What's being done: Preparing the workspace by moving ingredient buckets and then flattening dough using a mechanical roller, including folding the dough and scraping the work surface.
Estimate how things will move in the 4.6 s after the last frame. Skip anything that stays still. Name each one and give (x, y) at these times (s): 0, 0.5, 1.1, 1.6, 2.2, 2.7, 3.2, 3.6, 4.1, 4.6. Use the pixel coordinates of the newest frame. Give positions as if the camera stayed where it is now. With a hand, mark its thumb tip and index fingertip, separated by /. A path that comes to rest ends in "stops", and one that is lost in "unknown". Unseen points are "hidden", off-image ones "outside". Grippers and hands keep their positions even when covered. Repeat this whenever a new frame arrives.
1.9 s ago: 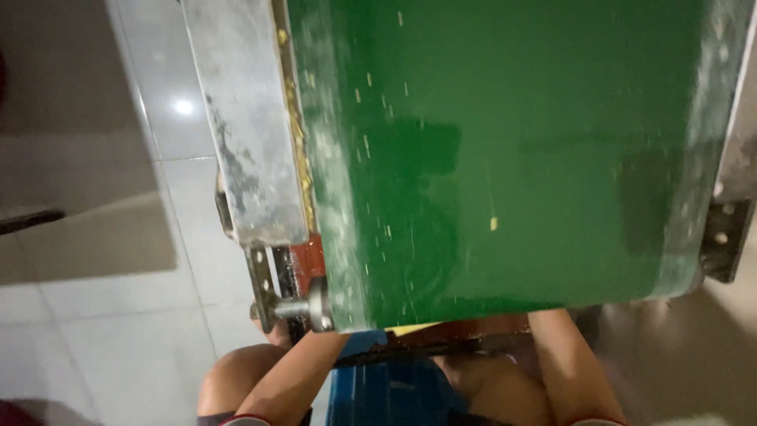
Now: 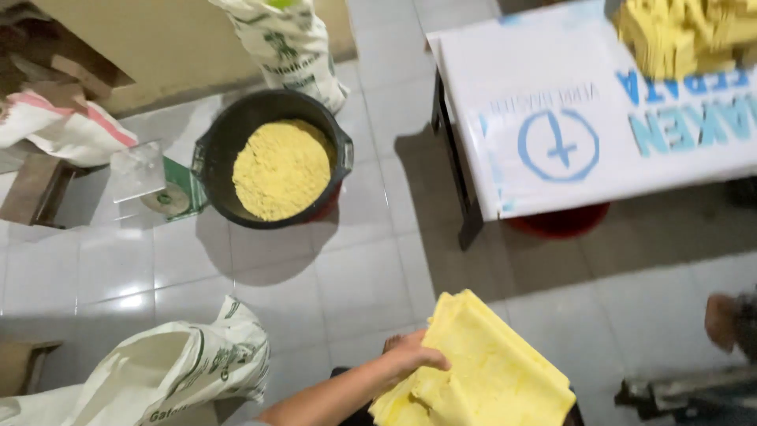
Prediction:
folded yellow dough sheet: (485, 369) (526, 274) (607, 201) (608, 144) (589, 128) (591, 127) (602, 116) (596, 112) stops
left hand: (445, 364)/(444, 344) (494, 267)/(489, 259) (587, 164)/(568, 174) (610, 95)/(576, 107) (594, 97)/(572, 85) (585, 100)/(569, 89) (434, 264)/(439, 270) (336, 289)/(343, 293) (266, 216)/(260, 221) (241, 219)/(225, 228)

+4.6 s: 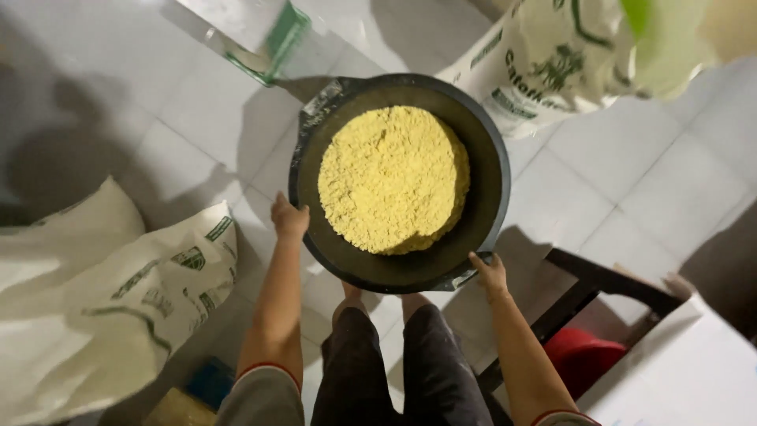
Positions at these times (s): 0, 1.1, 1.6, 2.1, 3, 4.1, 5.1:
black basin of yellow dough crumbs: (399, 183) (394, 300) (401, 415) outside outside outside outside
left hand: (306, 206)/(282, 194) (259, 296)/(222, 270) (233, 412)/(207, 388) outside outside outside outside
right hand: (469, 250)/(491, 251) (518, 327)/(524, 328) outside/(570, 420) outside outside outside outside

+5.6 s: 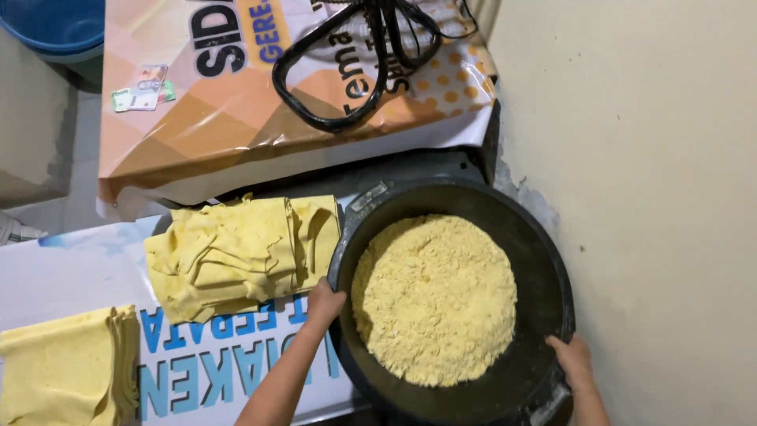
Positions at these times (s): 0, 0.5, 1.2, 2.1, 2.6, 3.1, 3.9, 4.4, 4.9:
black basin of yellow dough crumbs: (450, 302) (452, 289) (448, 287) (434, 282) hidden hidden hidden hidden hidden
left hand: (339, 295)/(332, 291) (345, 286)/(334, 280) (344, 288)/(331, 280) outside outside outside outside outside outside
right hand: (549, 337)/(560, 337) (470, 261)/(478, 247) (452, 311)/(442, 295) (388, 307)/(402, 309) (204, 353)/(199, 334) (61, 397)/(53, 381) outside outside outside

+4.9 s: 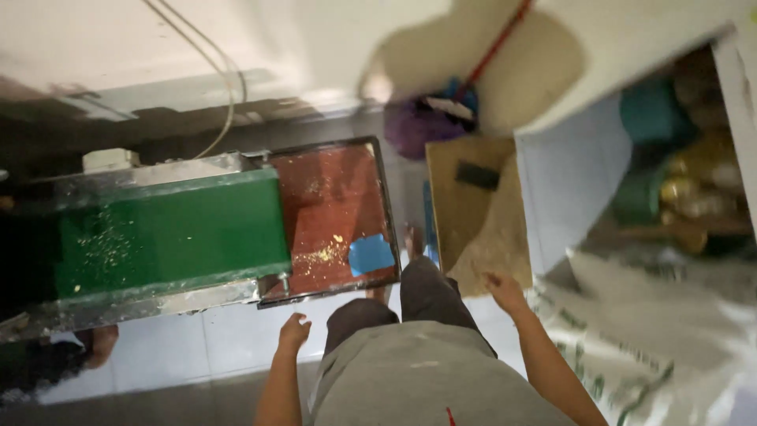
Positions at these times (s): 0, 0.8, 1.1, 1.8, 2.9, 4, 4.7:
blue plastic dough scraper: (370, 254) (370, 254) (370, 254) (370, 254) (363, 252) (355, 237) (316, 149)
left hand: (313, 317)/(306, 313) (348, 266)/(347, 266) (328, 253)/(327, 250) (381, 254)/(374, 252) (383, 248)/(373, 254) (359, 246)/(351, 254) (325, 244)/(312, 247)
right hand: (484, 279)/(485, 272) (484, 191)/(490, 173) (484, 190)/(492, 159) (482, 174)/(475, 156) (485, 164)/(494, 137) (352, 210)/(343, 191) (329, 153)/(329, 148)

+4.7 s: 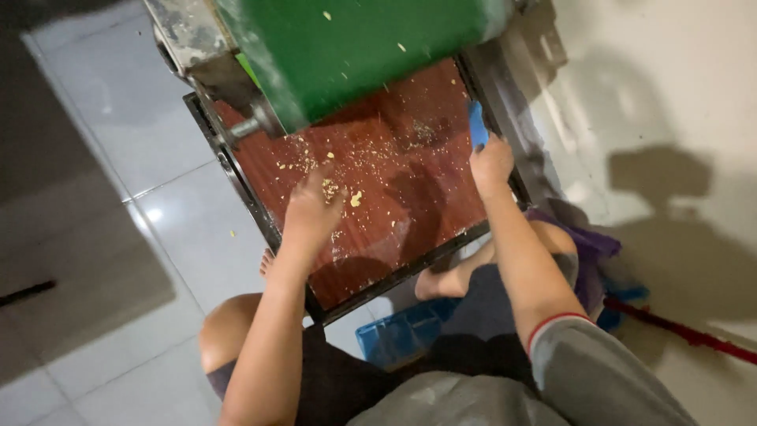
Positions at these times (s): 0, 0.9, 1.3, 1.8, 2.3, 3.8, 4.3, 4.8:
blue plastic dough scraper: (478, 125) (399, 150) (362, 162) (336, 172) (311, 182) hidden (372, 202) (401, 179)
left hand: (343, 196)/(328, 172) (352, 213)/(334, 193) (351, 212)/(333, 196) (349, 215)/(331, 199) (295, 200)/(271, 182) (303, 196)/(275, 178) stops
right hand: (477, 148)/(484, 145) (451, 113)/(452, 103) (360, 172)/(349, 164) (412, 110)/(411, 93) (317, 176)/(320, 172) (381, 124)/(390, 124) (395, 204)/(357, 200) (402, 208)/(403, 205)

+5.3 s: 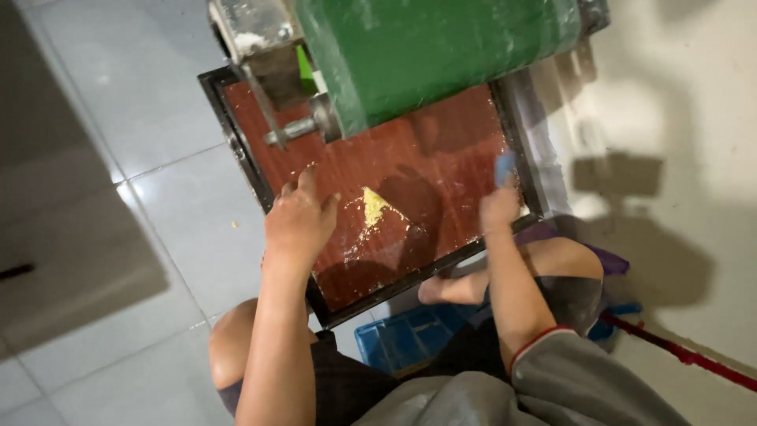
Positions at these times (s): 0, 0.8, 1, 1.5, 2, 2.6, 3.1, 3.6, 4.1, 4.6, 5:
blue plastic dough scraper: (505, 172) (459, 196) (446, 202) (414, 219) (451, 200) (481, 204) (494, 131) (374, 182) (442, 152) (432, 137) (355, 200)
right hand: (491, 200)/(509, 181) (455, 105)/(462, 90) (439, 106)/(443, 95) (417, 245)/(412, 218) (457, 227)/(456, 204) (485, 216)/(486, 210) (490, 145)/(492, 144) (388, 193)/(373, 184) (454, 187)/(458, 180) (442, 164)/(441, 161) (368, 213)/(352, 199)

